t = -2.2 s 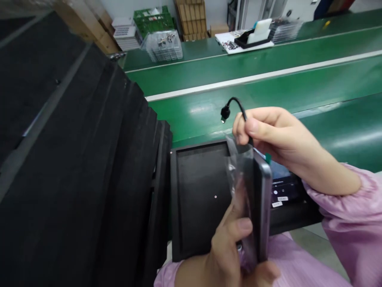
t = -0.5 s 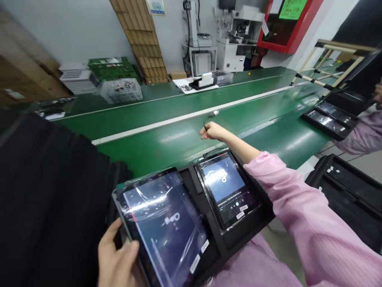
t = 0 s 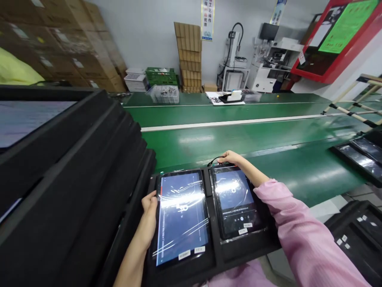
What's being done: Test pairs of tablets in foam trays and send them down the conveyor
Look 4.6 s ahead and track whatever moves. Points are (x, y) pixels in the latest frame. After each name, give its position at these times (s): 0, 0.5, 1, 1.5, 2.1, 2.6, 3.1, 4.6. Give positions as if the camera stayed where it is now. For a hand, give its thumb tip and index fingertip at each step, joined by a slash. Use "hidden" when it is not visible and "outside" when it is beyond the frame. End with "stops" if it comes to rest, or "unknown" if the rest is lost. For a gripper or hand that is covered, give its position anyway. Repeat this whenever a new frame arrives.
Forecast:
black foam tray: (212, 219) (212, 219) (214, 219) (212, 217) (207, 171) (206, 140) (210, 139) (254, 133)
film-wrapped tablet: (181, 215) (182, 222) (182, 221) (182, 221) (189, 171) (202, 134) stops
film-wrapped tablet: hidden hidden hidden hidden (244, 201) (244, 201) (244, 201) (235, 201)
black cable with silver USB drive: (244, 145) (260, 159) (256, 161) (252, 162) stops
short black adapter cable: (215, 159) (250, 136) (276, 181) stops
left hand: (153, 194)/(155, 193) (152, 205)/(158, 199) (211, 270)/(209, 250) (208, 276)/(189, 260) (202, 192)/(190, 191) (203, 185)/(203, 184) (182, 226)/(184, 222) (201, 180)/(199, 177)
right hand: (213, 159)/(220, 162) (250, 136)/(255, 144) (239, 162)/(235, 156) (228, 166)/(225, 168) (295, 182)/(274, 173) (250, 178)/(245, 179) (228, 151)/(228, 146) (238, 178)/(242, 175)

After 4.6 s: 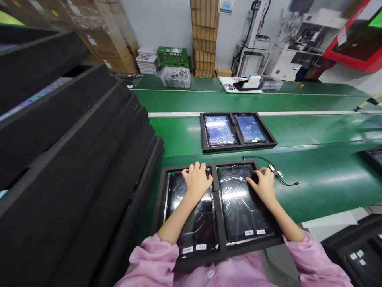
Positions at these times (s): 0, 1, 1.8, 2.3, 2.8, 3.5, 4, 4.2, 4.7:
film-wrapped tablet: (190, 211) (191, 212) (190, 191) stops
film-wrapped tablet: (244, 202) (241, 192) (240, 187) stops
short black adapter cable: (287, 184) hidden hidden (283, 184) (299, 161) (254, 155) (240, 136) (231, 141) (227, 144)
left hand: (208, 174)/(206, 170) (194, 170)/(195, 173) (195, 150)/(195, 155) (201, 195)/(201, 179) (201, 169)/(200, 154) (205, 192)/(204, 179) (243, 216)/(248, 207) (238, 213)/(244, 205) (240, 215)/(244, 209)
right hand: (247, 175)/(251, 172) (234, 169)/(239, 158) (272, 180)/(267, 175) (282, 187)/(288, 189) (306, 161)/(307, 171) (248, 158)/(250, 159) (240, 140)/(236, 136) (231, 146)/(226, 139) (227, 151)/(227, 151)

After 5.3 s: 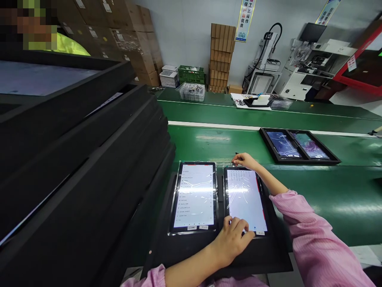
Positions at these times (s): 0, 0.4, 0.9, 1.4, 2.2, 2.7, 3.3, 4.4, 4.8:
short black adapter cable: (235, 155) (235, 156) (234, 159) (229, 135) (194, 155) (193, 153) (195, 153) (199, 151) (199, 151)
left hand: (245, 232)/(250, 233) (240, 232)/(249, 229) (238, 234)/(246, 227) (242, 235)/(242, 219) (179, 229)/(173, 202) (178, 229)/(174, 202) (183, 229)/(182, 205) (185, 222)/(179, 210) (200, 230)/(198, 214)
right hand: (230, 163)/(232, 164) (231, 166)/(233, 166) (232, 169)/(233, 166) (228, 142)/(225, 138) (187, 160)/(193, 158) (186, 161)/(190, 159) (188, 161)/(193, 158) (239, 214)/(237, 195) (267, 220)/(256, 200)

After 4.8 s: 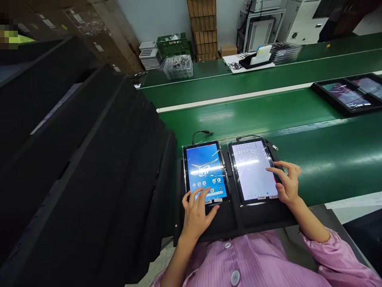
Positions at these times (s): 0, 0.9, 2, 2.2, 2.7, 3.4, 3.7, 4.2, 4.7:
left hand: (214, 203)/(209, 190) (208, 204)/(201, 192) (205, 203)/(203, 195) (203, 202)/(202, 194) (202, 202)/(202, 193) (188, 193)/(182, 181) (186, 191)/(183, 181) (179, 181)/(183, 178) (185, 183)/(181, 175)
right hand: (277, 185)/(264, 169) (270, 184)/(254, 173) (245, 175)/(245, 159) (256, 171)/(259, 154) (281, 166)/(277, 154) (280, 161)/(272, 157) (268, 162)/(268, 163) (274, 157)/(269, 161) (265, 162)/(267, 161)

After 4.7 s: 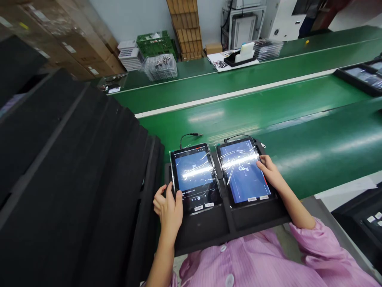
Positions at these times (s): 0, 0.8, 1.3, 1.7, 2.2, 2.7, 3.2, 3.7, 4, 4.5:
left hand: (175, 191)/(171, 183) (179, 168)/(173, 158) (177, 162)/(167, 153) (174, 165)/(166, 156) (184, 204)/(181, 185) (206, 204)/(202, 185) (200, 205)/(198, 187) (207, 204)/(205, 184) (201, 204)/(194, 183) (196, 203)/(189, 182)
right hand: (255, 161)/(257, 159) (255, 144)/(254, 135) (254, 145)/(251, 137) (253, 145)/(248, 140) (258, 144)/(253, 137) (260, 186)/(250, 172) (265, 183)/(254, 172) (253, 151)/(250, 141) (250, 172)/(243, 160) (243, 186)/(237, 174)

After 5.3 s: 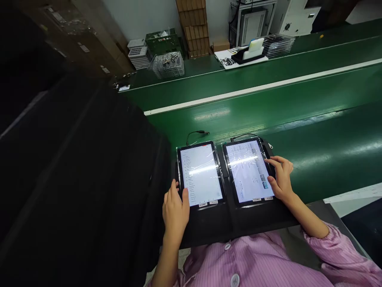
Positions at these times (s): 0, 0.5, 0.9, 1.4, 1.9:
left hand: (183, 188)/(175, 177) (185, 191)/(190, 182) (181, 191)/(176, 176) (187, 222)/(190, 198) (189, 220)/(188, 195)
right hand: (267, 175)/(264, 158) (265, 175)/(257, 162) (256, 180)/(249, 175) (267, 177)/(257, 169) (263, 175)/(260, 162)

